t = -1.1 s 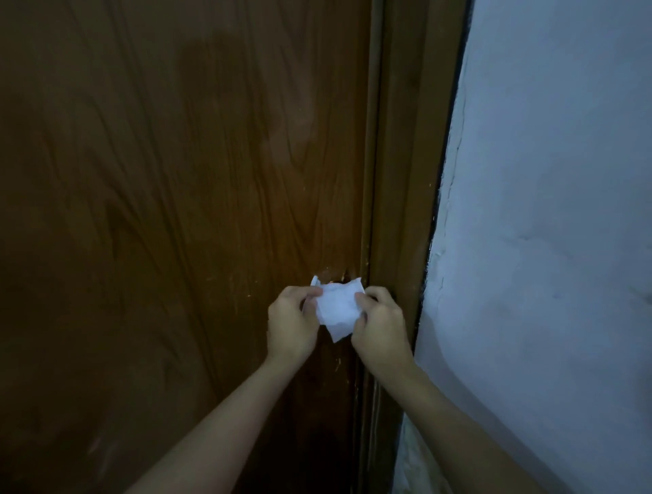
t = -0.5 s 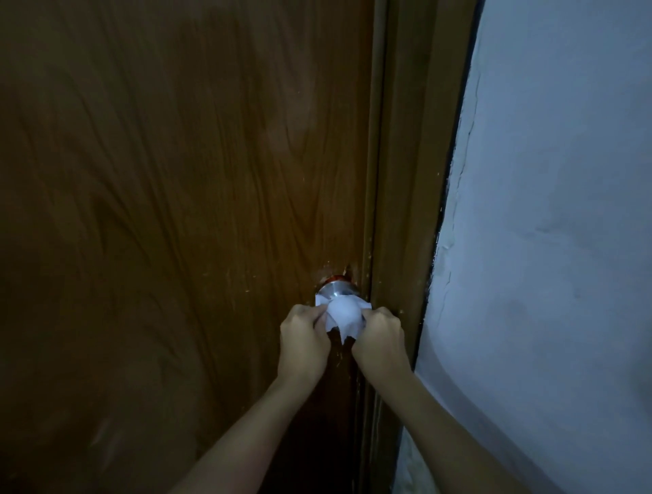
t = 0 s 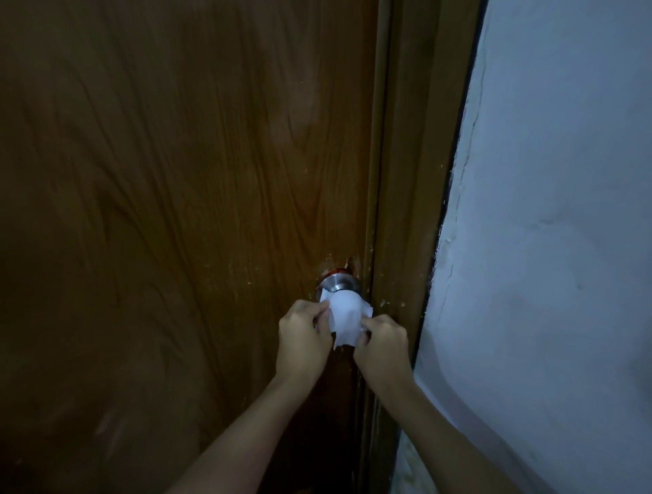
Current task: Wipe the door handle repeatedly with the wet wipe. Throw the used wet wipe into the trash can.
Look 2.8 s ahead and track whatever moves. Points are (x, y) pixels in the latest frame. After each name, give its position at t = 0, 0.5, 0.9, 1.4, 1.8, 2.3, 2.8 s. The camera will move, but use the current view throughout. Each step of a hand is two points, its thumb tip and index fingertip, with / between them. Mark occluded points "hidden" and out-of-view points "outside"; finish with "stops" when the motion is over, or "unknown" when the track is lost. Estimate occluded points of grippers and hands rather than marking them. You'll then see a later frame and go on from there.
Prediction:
white wet wipe: (346, 316) (346, 323) (346, 347) (336, 340) (302, 480) outside hidden
left hand: (323, 308)/(325, 295) (320, 312)/(323, 303) (325, 326)/(330, 327) (333, 337)/(349, 350) (291, 460)/(312, 446) outside outside
right hand: (362, 327)/(361, 314) (367, 327)/(363, 318) (366, 339)/(367, 348) (331, 354)/(341, 345) (312, 483)/(324, 428) outside unknown

